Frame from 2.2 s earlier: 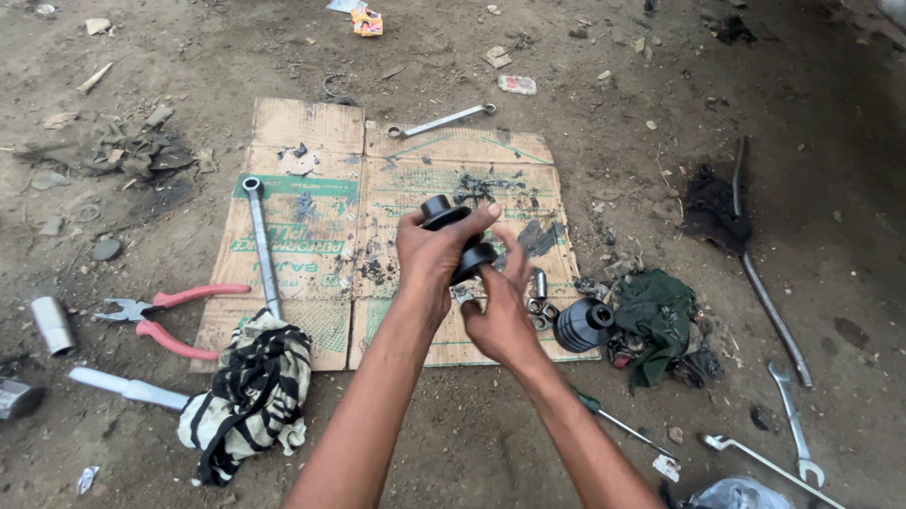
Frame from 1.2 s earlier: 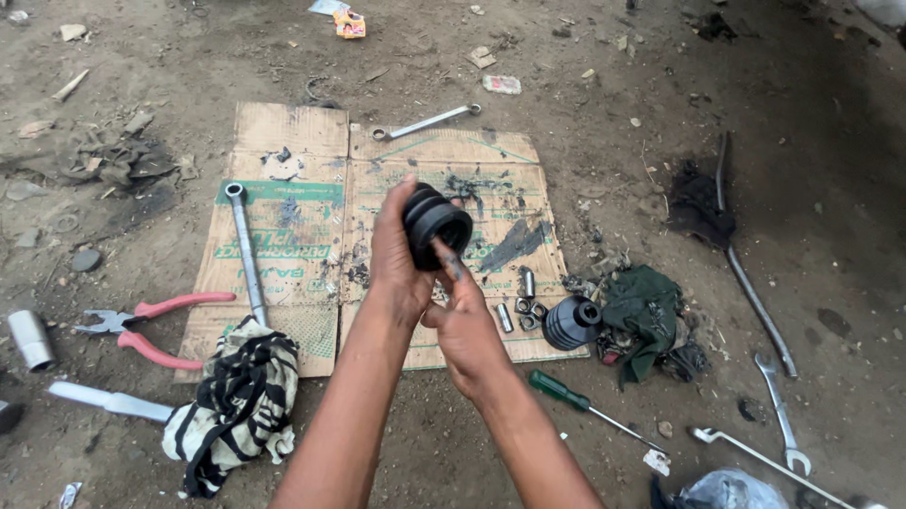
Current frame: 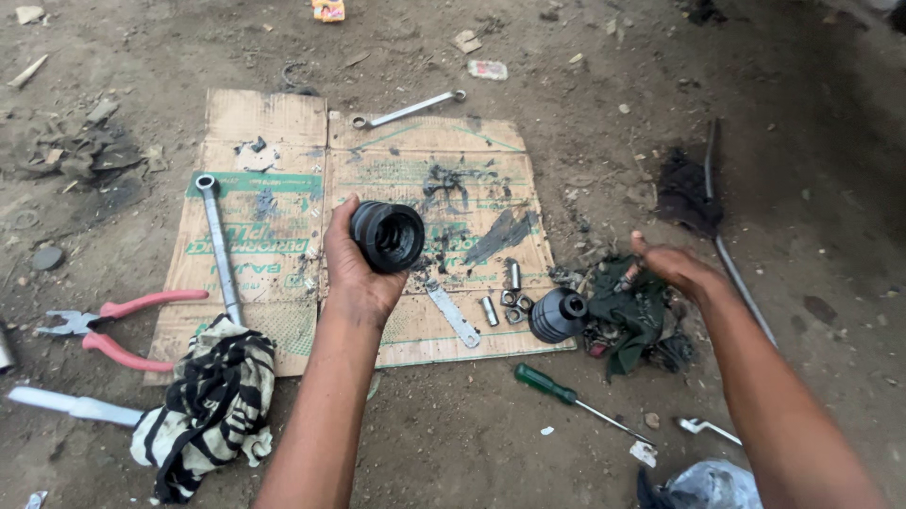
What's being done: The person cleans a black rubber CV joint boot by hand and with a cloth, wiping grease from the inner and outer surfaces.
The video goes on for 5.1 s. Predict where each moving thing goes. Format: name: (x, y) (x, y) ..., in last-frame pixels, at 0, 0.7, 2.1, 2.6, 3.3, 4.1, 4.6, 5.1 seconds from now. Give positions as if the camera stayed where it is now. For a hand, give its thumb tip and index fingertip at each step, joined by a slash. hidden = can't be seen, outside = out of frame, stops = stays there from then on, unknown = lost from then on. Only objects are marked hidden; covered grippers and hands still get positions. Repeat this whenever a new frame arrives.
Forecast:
black rubber CV joint boot: (386, 236) (369, 241) (372, 247) (369, 242) (387, 247) (417, 250) (422, 230) (411, 255)
left hand: (349, 196)/(372, 200) (333, 202)/(354, 208) (335, 203)/(355, 209) (333, 202)/(359, 207) (394, 208)/(370, 228) (408, 193)/(404, 201) (393, 182)/(354, 206) (416, 210)/(372, 212)
right hand: (636, 235)/(632, 275) (651, 241)/(677, 242) (597, 211)/(600, 198) (423, 295)/(398, 264) (374, 324)/(369, 298) (437, 297)/(425, 263) (413, 308)/(406, 250) (424, 323)/(410, 262)

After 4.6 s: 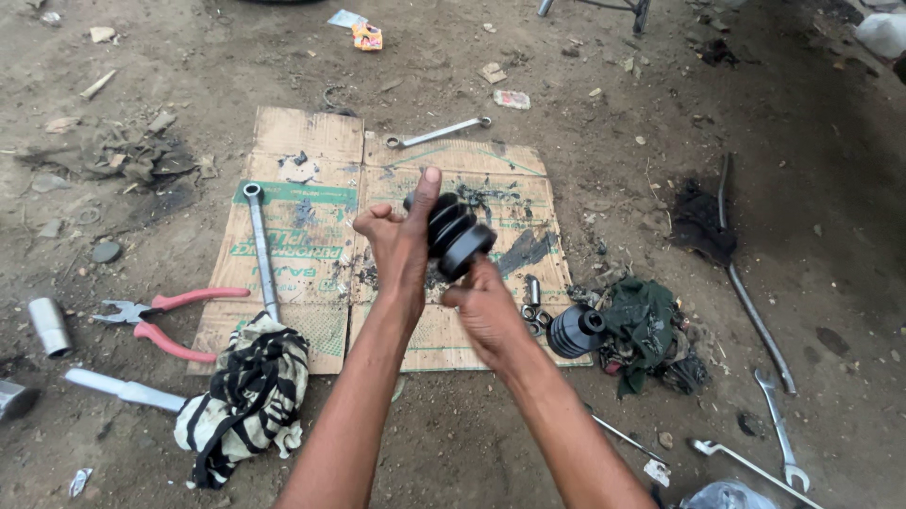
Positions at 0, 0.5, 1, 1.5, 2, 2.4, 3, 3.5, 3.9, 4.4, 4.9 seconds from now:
black rubber CV joint boot: (453, 235) (442, 257) (414, 221) (376, 225) (389, 233) (386, 239) (381, 236) (407, 239) (413, 245) (405, 247) (429, 243)
left hand: (431, 188)/(391, 209) (451, 214)/(409, 215) (379, 166)/(405, 176) (333, 184)/(358, 188) (349, 190)/(369, 197) (350, 198)/(369, 204) (342, 194)/(359, 201) (373, 195)/(399, 202) (384, 193)/(398, 206) (382, 194)/(387, 200) (430, 213)/(426, 224)
right hand: (442, 306)/(436, 253) (449, 323)/(439, 265) (448, 313)/(429, 234) (548, 247)/(574, 202) (625, 268)/(662, 281) (625, 290)/(639, 267) (642, 249)/(638, 229) (482, 292)/(436, 237) (473, 275)/(444, 253) (407, 344)/(399, 270) (476, 265)/(471, 254)

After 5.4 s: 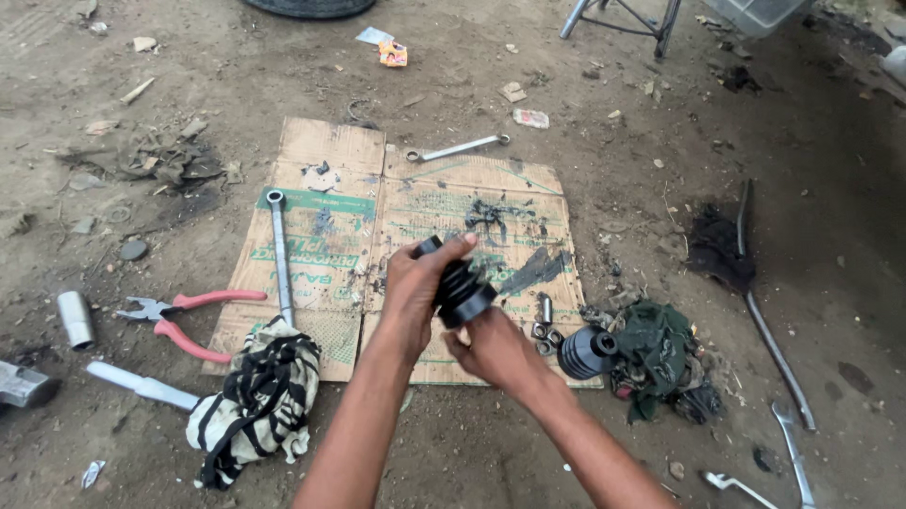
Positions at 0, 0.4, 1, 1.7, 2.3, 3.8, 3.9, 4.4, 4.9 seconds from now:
black rubber CV joint boot: (456, 284) (463, 275) (463, 259) (472, 246) (437, 225) (457, 250) (445, 261) (395, 298) (413, 326)
left hand: (471, 244)/(447, 251) (483, 247)/(454, 253) (487, 228)/(447, 239) (506, 229)/(454, 224) (400, 195)/(423, 207) (434, 243)/(408, 254) (436, 253)/(380, 257) (413, 305)/(359, 278) (264, 332)/(252, 344)
right hand: (454, 337)/(458, 320) (452, 331)/(452, 289) (450, 341)/(457, 268) (445, 338)/(456, 256) (559, 279)/(559, 243) (665, 286)/(685, 281) (672, 274)/(677, 268) (594, 221)/(553, 266) (521, 244)/(499, 249)

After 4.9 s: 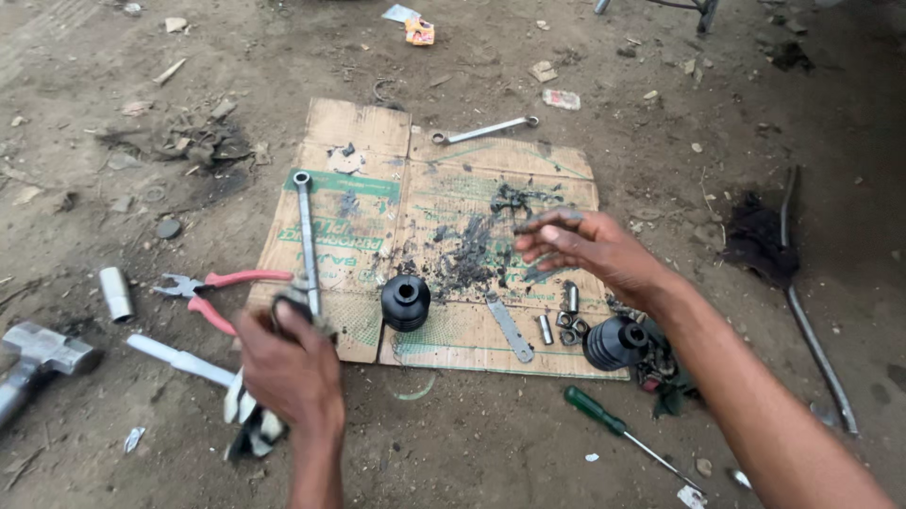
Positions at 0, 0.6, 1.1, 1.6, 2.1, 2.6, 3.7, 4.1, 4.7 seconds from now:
black and white striped cloth: (269, 375) (528, 232) (617, 299) (596, 210) (557, 219) (486, 264) (523, 228) (451, 225) (538, 213)
left hand: (290, 306)/(278, 317) (469, 174)/(450, 206) (576, 305)/(567, 247) (538, 179)/(521, 164) (559, 216)/(585, 232) (484, 202)/(513, 193) (501, 173)/(525, 183) (430, 127)/(458, 138) (559, 219)/(564, 234)
right hand: (545, 230)/(522, 235) (610, 159)/(624, 94) (639, 163)/(628, 112) (742, 148)/(747, 77) (580, 220)/(591, 136) (593, 230)/(532, 148) (516, 252)/(527, 214) (621, 306)/(597, 230) (620, 326)/(593, 231)

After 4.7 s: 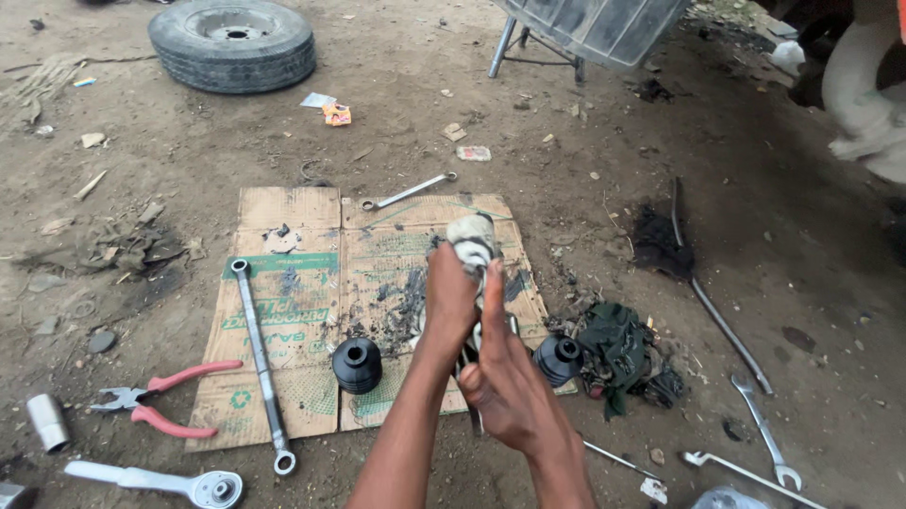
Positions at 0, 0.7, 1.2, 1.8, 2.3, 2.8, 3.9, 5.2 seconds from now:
black and white striped cloth: (471, 254) (427, 273) (506, 306) (468, 356) (440, 297) (496, 305) (484, 323) (520, 331)
left hand: (487, 257)/(496, 269) (396, 208)/(433, 221) (533, 309)/(526, 289) (516, 298)/(510, 300) (422, 261)/(430, 266) (502, 281)/(508, 293) (495, 317)/(502, 319) (575, 332)/(562, 321)
right hand: (543, 343)/(509, 264) (447, 352)/(434, 305) (522, 266)/(635, 215) (502, 256)/(522, 218) (489, 305)/(572, 272) (520, 274)/(537, 230) (445, 382)/(463, 293) (591, 313)/(519, 250)

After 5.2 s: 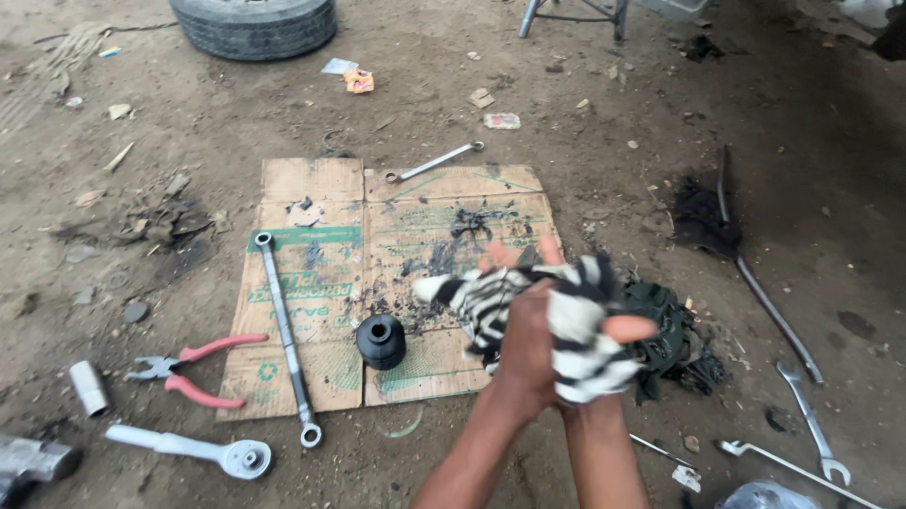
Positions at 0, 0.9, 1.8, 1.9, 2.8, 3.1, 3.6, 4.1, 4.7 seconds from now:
black rubber CV joint boot: (381, 341) (381, 341) (381, 341) (381, 341) (381, 341) (376, 341) (380, 306) (434, 243) (424, 213)
black and white striped cloth: (545, 318) (458, 280) (399, 267) (411, 269) (558, 336) (535, 337) (500, 356) (514, 313) (515, 293)
left hand: (607, 319)/(592, 306) (470, 271)/(445, 248) (353, 226)/(386, 224) (368, 234)/(396, 237) (535, 399)/(541, 365) (387, 361)/(328, 321) (405, 331)/(375, 282) (415, 251)/(430, 229) (409, 171)/(420, 179)
right hand: (626, 300)/(542, 228) (477, 374)/(482, 291) (476, 305)/(459, 292) (484, 305)/(469, 282) (551, 279)/(535, 265) (537, 272)/(521, 257) (499, 314)/(487, 300) (513, 278)/(498, 269) (487, 241)/(471, 237)

